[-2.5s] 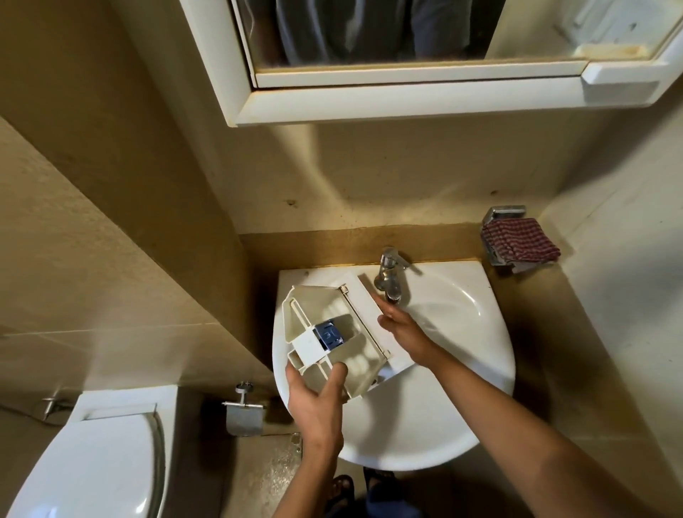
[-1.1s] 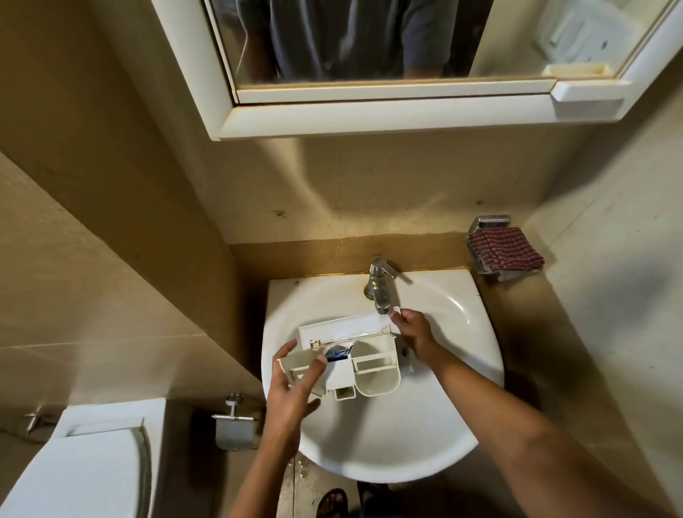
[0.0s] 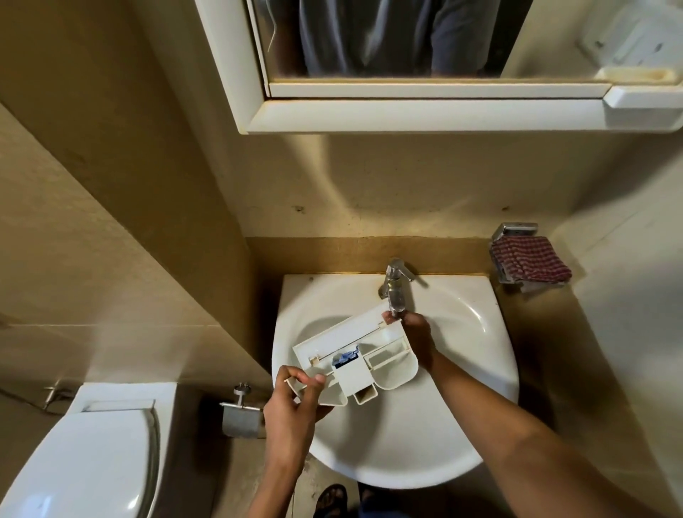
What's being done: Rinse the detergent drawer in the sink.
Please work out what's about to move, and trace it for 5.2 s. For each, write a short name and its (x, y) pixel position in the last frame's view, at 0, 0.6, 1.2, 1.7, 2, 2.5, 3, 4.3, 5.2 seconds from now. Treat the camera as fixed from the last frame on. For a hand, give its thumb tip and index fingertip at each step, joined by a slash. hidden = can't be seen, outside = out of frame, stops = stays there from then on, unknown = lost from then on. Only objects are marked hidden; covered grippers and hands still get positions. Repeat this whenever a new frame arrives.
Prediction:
white detergent drawer with blue insert: (352, 358) (352, 359) (350, 352) (343, 343) (342, 340) (338, 340) (340, 339) (339, 316) (344, 326)
left hand: (319, 375)/(309, 385) (302, 369)/(295, 385) (302, 358)/(304, 373) (297, 365)/(313, 376) (295, 360)/(307, 369) (294, 356)/(305, 368) (297, 358)/(310, 367) (333, 354)/(340, 358) (336, 365)/(355, 378)
right hand: (385, 314)/(384, 324) (399, 340)/(391, 324) (402, 322)/(402, 328) (388, 327)/(379, 333) (377, 346)/(371, 339) (390, 368)/(387, 333) (381, 371)/(385, 333) (381, 347)/(388, 345) (392, 325)/(390, 326)

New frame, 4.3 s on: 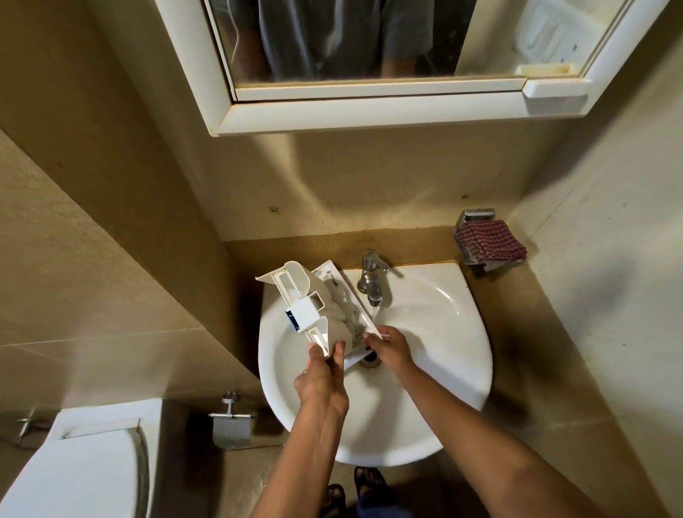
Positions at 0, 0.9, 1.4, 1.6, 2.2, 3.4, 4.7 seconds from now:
white detergent drawer with blue insert: (320, 310) (325, 319) (327, 328) (331, 340) (361, 356) (354, 354) (359, 363)
left hand: (316, 344)/(323, 348) (320, 354)/(339, 364) (322, 370)/(336, 380) (321, 379)/(321, 384) (301, 366)/(310, 389) (314, 330)/(316, 311) (338, 371)/(319, 359)
right hand: (363, 337)/(370, 335) (372, 316)/(371, 316) (373, 329)/(365, 317) (376, 328)/(368, 320) (397, 318)/(394, 310) (355, 303)/(334, 307) (378, 312)/(368, 307)

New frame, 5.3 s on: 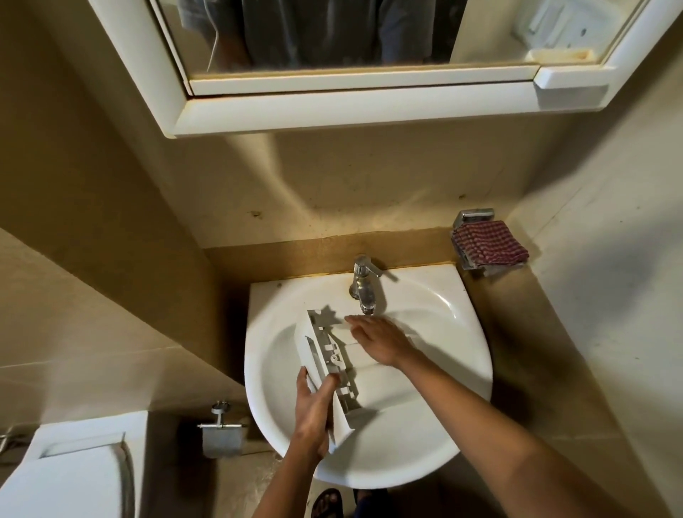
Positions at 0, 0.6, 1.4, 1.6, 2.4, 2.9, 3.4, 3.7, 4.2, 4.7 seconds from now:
white detergent drawer with blue insert: (363, 374) (356, 369) (362, 367) (363, 368) (369, 369) (370, 370) (373, 370) (363, 371) (341, 380) (323, 378)
left hand: (345, 375)/(316, 363) (331, 393)/(308, 364) (327, 371)/(327, 367) (333, 375)/(327, 372) (336, 373)/(327, 368) (340, 370)/(328, 370) (341, 366)/(330, 366) (334, 376)/(323, 372) (323, 401)/(285, 392) (315, 394)/(271, 400)
right hand: (353, 326)/(346, 315) (342, 335)/(346, 324) (345, 355)/(338, 326) (362, 335)/(365, 312) (371, 354)/(363, 333) (354, 324)/(344, 330) (362, 362)/(367, 334) (391, 354)/(395, 329) (368, 335)/(371, 343) (355, 330)/(357, 333)

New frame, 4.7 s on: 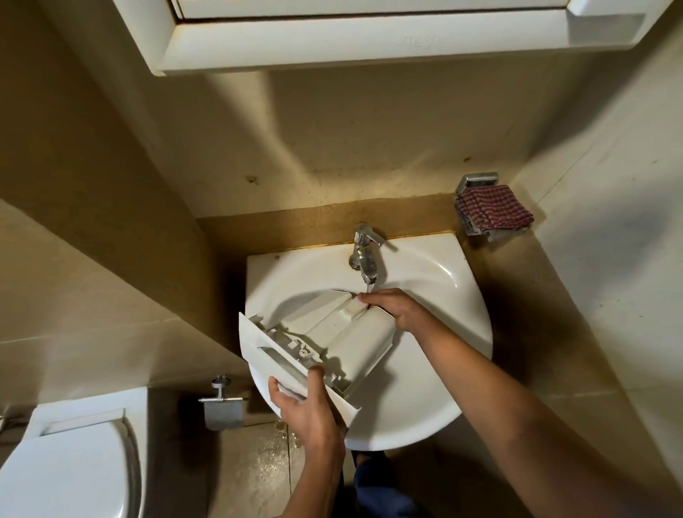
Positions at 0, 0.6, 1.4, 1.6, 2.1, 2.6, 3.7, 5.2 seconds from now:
white detergent drawer with blue insert: (326, 347) (337, 336) (318, 336) (314, 336) (305, 338) (299, 290) (335, 328) (371, 325)
left hand: (321, 362)/(275, 369) (339, 336)/(295, 370) (312, 328)/(276, 369) (311, 331)/(269, 370) (318, 373)/(246, 364) (296, 384)/(277, 325) (301, 346)/(296, 347) (327, 348)/(339, 343)
right hand: (357, 300)/(358, 303) (360, 288)/(364, 282) (359, 291)/(361, 292) (358, 290)/(357, 292) (357, 280)/(353, 285) (348, 219)/(351, 231) (385, 307)/(375, 305) (401, 283)/(400, 286)

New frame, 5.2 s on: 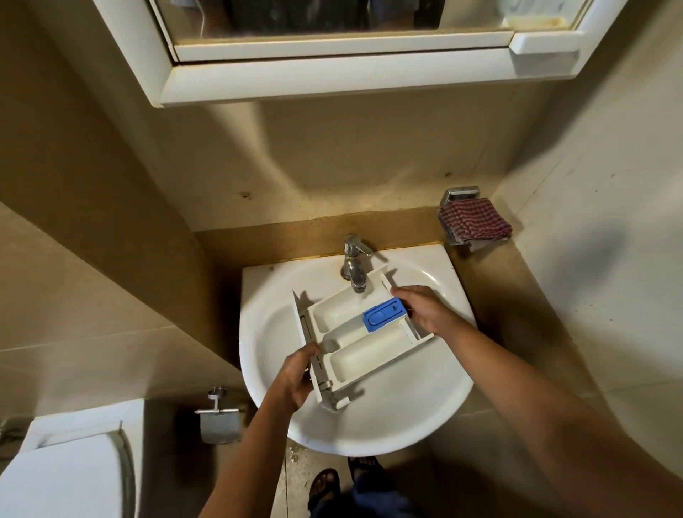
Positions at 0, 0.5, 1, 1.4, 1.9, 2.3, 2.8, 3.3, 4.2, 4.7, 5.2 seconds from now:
white detergent drawer with blue insert: (361, 334) (361, 333) (360, 335) (339, 335) (309, 329) (294, 336) (325, 322) (330, 320) (320, 346) (311, 362) (327, 344)
left hand: (318, 356)/(330, 351) (323, 362)/(335, 359) (318, 363)/(328, 356) (313, 342)/(304, 354) (306, 325)/(286, 350) (311, 350)/(281, 370) (342, 352)/(322, 365) (356, 365)/(321, 367) (348, 371)/(336, 393) (336, 354)/(307, 381) (341, 378)/(337, 398)
right hand: (390, 293)/(390, 296) (389, 293)/(391, 296) (391, 295)/(390, 298) (375, 301)/(375, 307) (354, 313)/(345, 319) (360, 302)/(363, 317) (370, 290)/(365, 291) (372, 289)/(366, 288) (375, 315)/(369, 318) (372, 337)/(368, 340) (382, 309)/(381, 312)

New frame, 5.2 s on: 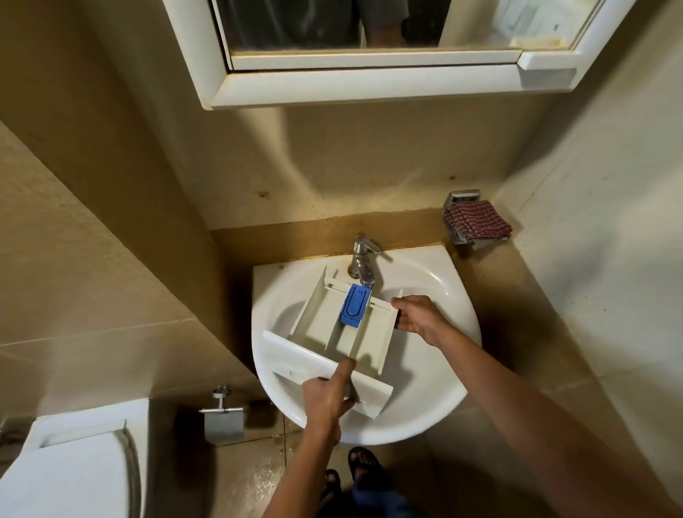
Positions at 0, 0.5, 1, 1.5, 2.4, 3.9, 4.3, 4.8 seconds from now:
white detergent drawer with blue insert: (339, 336) (360, 335) (369, 335) (373, 336) (371, 335) (339, 335) (340, 305) (342, 289)
left hand: (355, 367)/(351, 386) (387, 368)/(375, 381) (402, 365)/(388, 379) (408, 358)/(392, 381) (404, 358)/(380, 380) (351, 389)/(347, 386) (344, 375)/(340, 361) (326, 328)/(334, 321)
right hand: (390, 304)/(389, 308) (393, 295)/(390, 297) (392, 288)/(390, 291) (391, 285)/(389, 288) (391, 286)/(391, 287) (388, 290)/(385, 298) (392, 265)/(395, 253) (404, 264)/(404, 247)

